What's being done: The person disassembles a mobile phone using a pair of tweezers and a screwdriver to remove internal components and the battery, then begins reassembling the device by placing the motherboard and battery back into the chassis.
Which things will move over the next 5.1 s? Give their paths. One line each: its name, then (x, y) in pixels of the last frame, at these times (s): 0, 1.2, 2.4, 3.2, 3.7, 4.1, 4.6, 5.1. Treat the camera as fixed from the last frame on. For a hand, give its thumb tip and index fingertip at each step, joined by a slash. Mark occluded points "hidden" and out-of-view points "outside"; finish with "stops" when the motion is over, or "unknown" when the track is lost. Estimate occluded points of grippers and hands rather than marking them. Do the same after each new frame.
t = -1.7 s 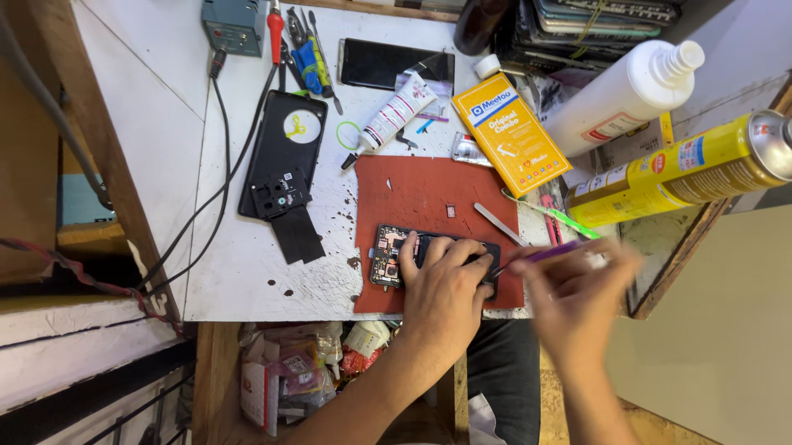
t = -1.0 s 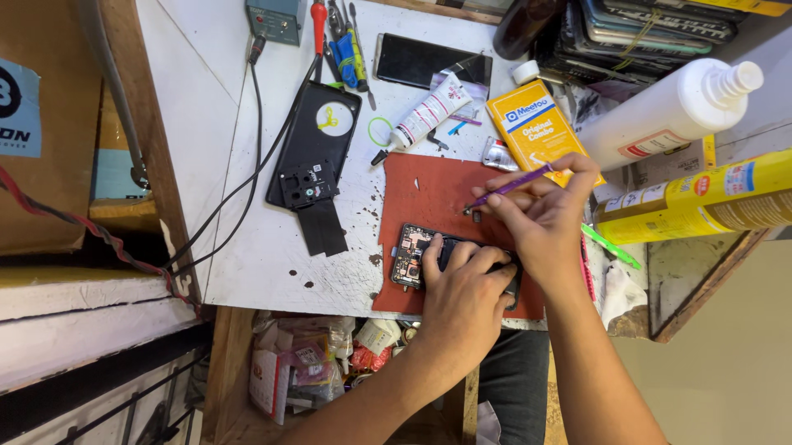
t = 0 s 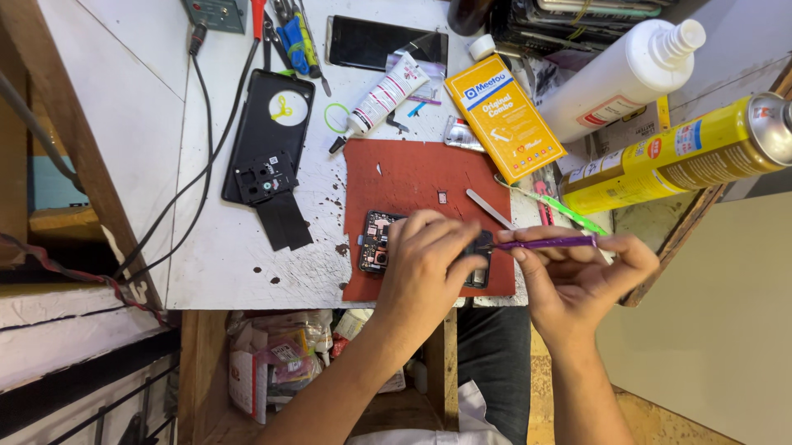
purple screwdriver: (540, 244) (530, 251) (542, 231) (509, 183) (549, 216) (568, 229) (558, 235) (559, 228)
left hand: (480, 258)/(473, 232) (472, 273)/(464, 245) (474, 265)/(473, 237) (424, 196)/(422, 192) (455, 223)/(449, 216) (484, 247)/(484, 235) (494, 248)/(489, 238) (483, 259)/(483, 240)
right hand: (520, 248)/(587, 244) (505, 252)/(559, 246) (516, 243)/(583, 219) (481, 195)/(546, 174) (527, 225)/(603, 211) (542, 238)/(621, 233) (525, 245)/(604, 239) (530, 236)/(601, 231)

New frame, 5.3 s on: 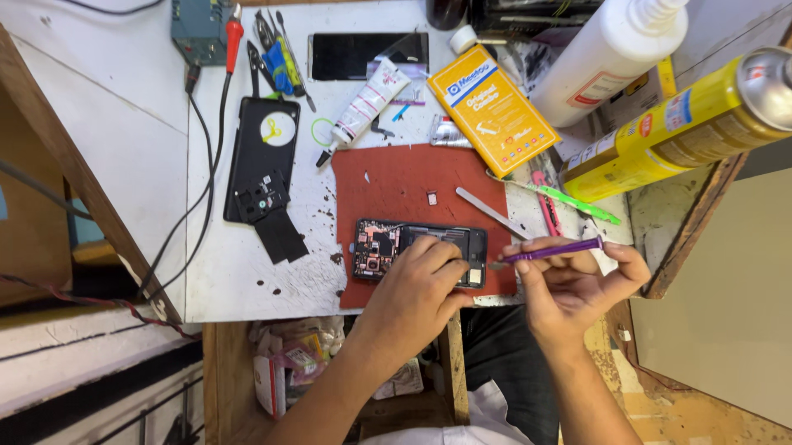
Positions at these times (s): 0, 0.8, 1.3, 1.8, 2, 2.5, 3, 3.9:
purple screwdriver: (552, 251) (525, 265) (560, 276) (552, 297) (544, 304) (516, 283) (550, 268) (566, 289)
left hand: (468, 298)/(464, 274) (464, 304)/(462, 275) (469, 308)/(468, 296) (483, 324)/(470, 313) (481, 325)/(471, 311) (475, 303)/(473, 283) (440, 287)/(447, 271) (466, 302)/(474, 286)
right hand: (522, 257)/(594, 248) (500, 280)/(564, 256) (531, 285)/(606, 276) (518, 305)/(603, 288) (516, 308)/(598, 296) (495, 294)/(548, 291) (523, 276)/(590, 270) (537, 294)/(614, 296)

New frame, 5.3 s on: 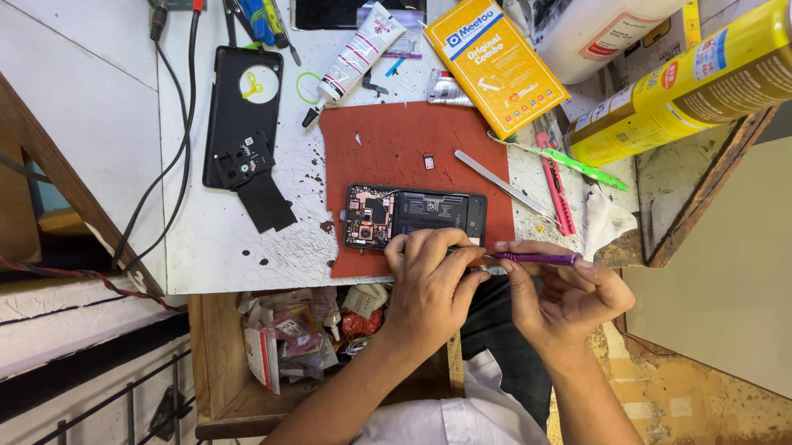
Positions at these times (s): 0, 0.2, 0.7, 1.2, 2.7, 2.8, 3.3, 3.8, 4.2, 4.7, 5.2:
purple screwdriver: (535, 258) (532, 257) (527, 257) (520, 255) (494, 262) (498, 262) (534, 236) (531, 226) (546, 223) (548, 228) (553, 231)
left hand: (486, 276)/(480, 253) (484, 275)/(478, 253) (482, 275)/(475, 252) (480, 277)/(471, 254) (450, 259)/(459, 231) (451, 259)/(460, 232) (472, 260)/(466, 245) (452, 238)/(451, 232) (455, 237)/(446, 233) (467, 245)/(457, 236) (472, 245)/(464, 238)
right hand: (508, 262)/(573, 265) (505, 261)/(570, 262) (500, 260)/(562, 263) (497, 260)/(554, 262) (477, 266)/(523, 272) (479, 264)/(523, 265) (512, 239)/(586, 228) (507, 226)/(580, 223) (531, 220)/(601, 220) (528, 228)/(603, 228) (530, 233)/(612, 235)

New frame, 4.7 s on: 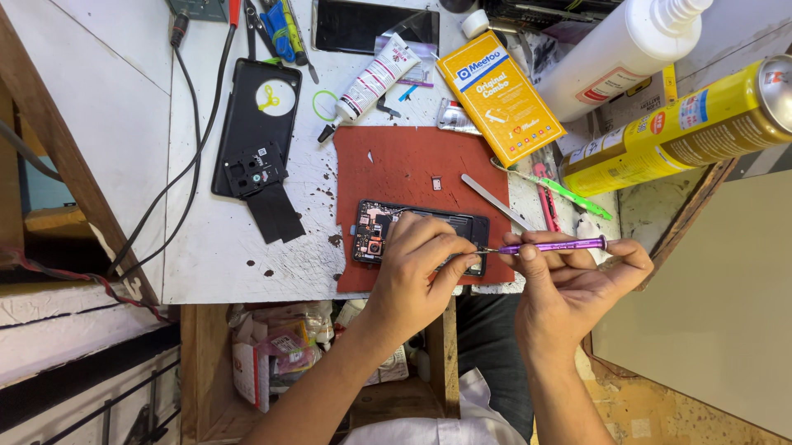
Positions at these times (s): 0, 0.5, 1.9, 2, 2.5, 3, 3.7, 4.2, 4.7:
purple screwdriver: (548, 246) (554, 249) (508, 276) (508, 280) (499, 275) (499, 273) (504, 197) (493, 167) (485, 143)
small white square phone component: hidden hidden hidden hidden hidden hidden hidden (425, 180) (423, 162)
left hand: (476, 258)/(467, 250) (480, 259)/(474, 252) (466, 280)/(473, 244) (466, 280)/(473, 244) (467, 281)/(474, 247) (465, 282)/(472, 246) (440, 219)/(446, 198) (421, 184)/(422, 172) (388, 155)/(390, 150)
right hand: (531, 246)/(598, 248) (532, 250)/(608, 255) (483, 277)/(512, 273) (484, 274)/(528, 278) (485, 282)/(526, 283) (484, 274)/(523, 276) (460, 204)/(453, 207) (434, 189)/(430, 184) (429, 165)/(433, 164)

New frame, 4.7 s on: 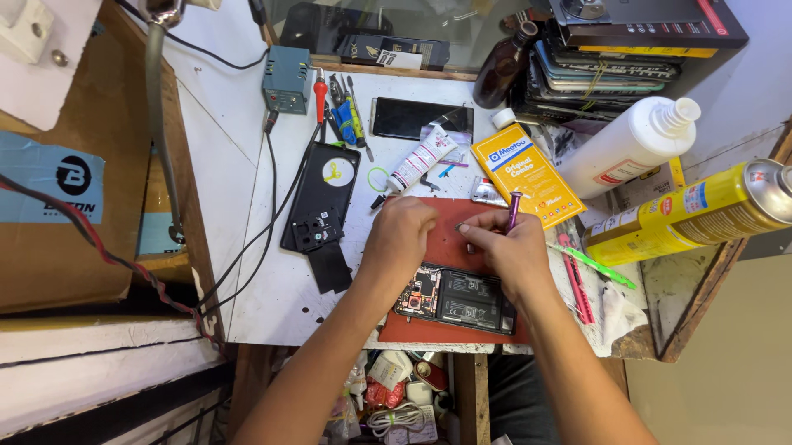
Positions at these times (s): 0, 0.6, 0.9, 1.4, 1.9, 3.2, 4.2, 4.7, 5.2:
purple screwdriver: (512, 213) (507, 210) (513, 196) (482, 206) stops
opened phone with exposed motherboard and battery: (454, 298) (454, 298) (454, 298) (454, 298) (457, 294) (543, 384) (459, 414) (509, 404) (483, 348)
green rubber band: (379, 179) (379, 179) (379, 179) hidden hidden (499, 332) (468, 365) (508, 376) (475, 292)
left hand: (430, 218)/(432, 215) (440, 226)/(440, 222) (410, 221)/(407, 219) (377, 165)/(376, 156) (376, 191)/(371, 185) (504, 364)/(502, 309) (485, 303)/(492, 303) outside/(558, 410) (398, 302)/(404, 295)
right hand: (464, 229)/(468, 228) (462, 225)/(463, 224) (479, 204)/(485, 213) (485, 255)/(499, 226) (491, 335)/(497, 266) (513, 355)/(509, 355) (487, 426)/(498, 400) (485, 370)/(473, 344) (511, 306)/(497, 300)

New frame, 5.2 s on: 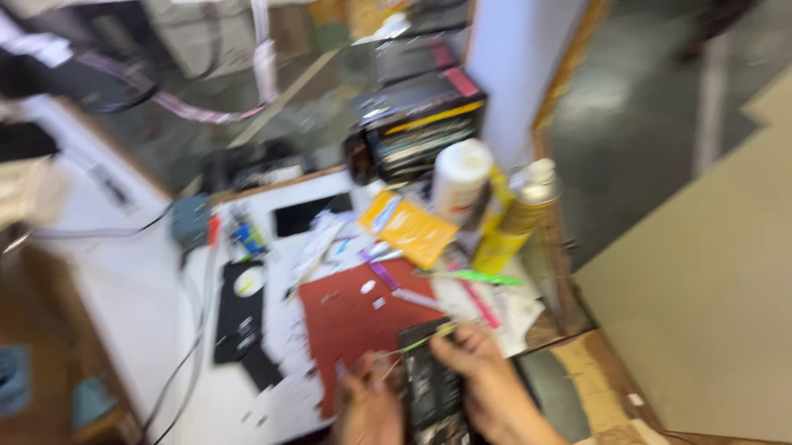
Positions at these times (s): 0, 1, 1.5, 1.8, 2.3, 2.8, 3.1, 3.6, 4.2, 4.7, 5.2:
opened phone with exposed motherboard and battery: (434, 389) (452, 397) (436, 332) (420, 338) (394, 349) (411, 349) (400, 353) (395, 354) (393, 356) (379, 353) (391, 357)
green rubber band: (421, 341) (430, 341) (430, 321) (431, 328) (433, 338) (446, 339) (434, 346) (428, 348) (423, 349) (402, 350) (402, 350)
black motherboard cover with graphite flap: (250, 347) (250, 347) (250, 347) (250, 347) (250, 347) (267, 353) (269, 352) (267, 367) (261, 360) (422, 352) (459, 343)
left hand: (366, 378)/(368, 369) (401, 362)/(399, 342) (398, 339)/(397, 326) (401, 326)/(402, 313) (269, 337)/(274, 330) (278, 358)/(260, 327) (276, 361)/(254, 316) (255, 352)/(252, 344) (258, 364)/(250, 343) (417, 380)/(402, 328) (335, 343)/(337, 341)
right hand: (436, 342)/(426, 341) (443, 342)/(434, 345) (436, 326)/(430, 319) (426, 324)/(423, 317) (431, 335)/(429, 314) (442, 342)/(443, 315) (444, 341)/(456, 310) (445, 361)/(444, 334) (432, 385)/(428, 353) (441, 378)/(451, 316) (502, 302)/(444, 285)

